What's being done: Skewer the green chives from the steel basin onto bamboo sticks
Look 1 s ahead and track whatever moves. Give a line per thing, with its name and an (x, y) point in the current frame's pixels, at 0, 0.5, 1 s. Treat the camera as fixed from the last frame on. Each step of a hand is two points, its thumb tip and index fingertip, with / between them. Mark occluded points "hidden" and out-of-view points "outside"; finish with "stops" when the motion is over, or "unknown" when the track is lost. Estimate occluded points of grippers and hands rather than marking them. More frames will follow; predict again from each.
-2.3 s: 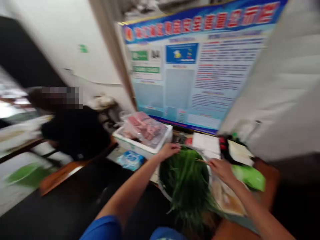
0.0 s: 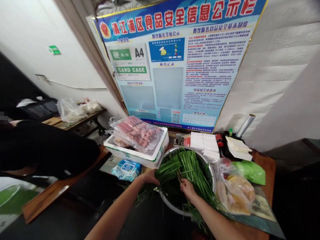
skewered bunch of chives: hidden (160, 173) (167, 174)
right hand: (180, 182)/(180, 181) (188, 199)/(186, 185) unknown

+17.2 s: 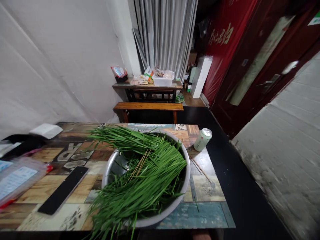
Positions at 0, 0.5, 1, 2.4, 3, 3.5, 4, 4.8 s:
steel basin of green chives: (146, 179) (146, 179) (146, 179) (146, 179) (146, 179) (146, 179) (153, 179) (145, 183)
skewered bunch of chives: (125, 139) (125, 139) (125, 139) (125, 139) (125, 139) (125, 139) (131, 139) (132, 137)
small bundle of bamboo sticks: (139, 166) (139, 166) (139, 166) hidden hidden (143, 157) (143, 155) (145, 151)
single bamboo stick: (202, 171) (202, 171) (202, 171) (187, 159) (181, 163) (189, 158) (190, 156) (187, 157)

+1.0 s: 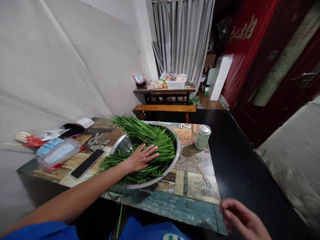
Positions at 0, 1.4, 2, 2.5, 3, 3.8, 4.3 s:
steel basin of green chives: (145, 155) (145, 155) (145, 155) (145, 155) (144, 164) (135, 165) (137, 163)
single bamboo stick: (211, 187) (177, 153) (172, 157) (181, 153) stops
left hand: (148, 166)/(159, 156) (156, 142)/(157, 143) (151, 139)/(156, 138) (138, 148)/(139, 149) (139, 152)/(140, 151) (144, 140)/(140, 144) (140, 136)/(138, 140)

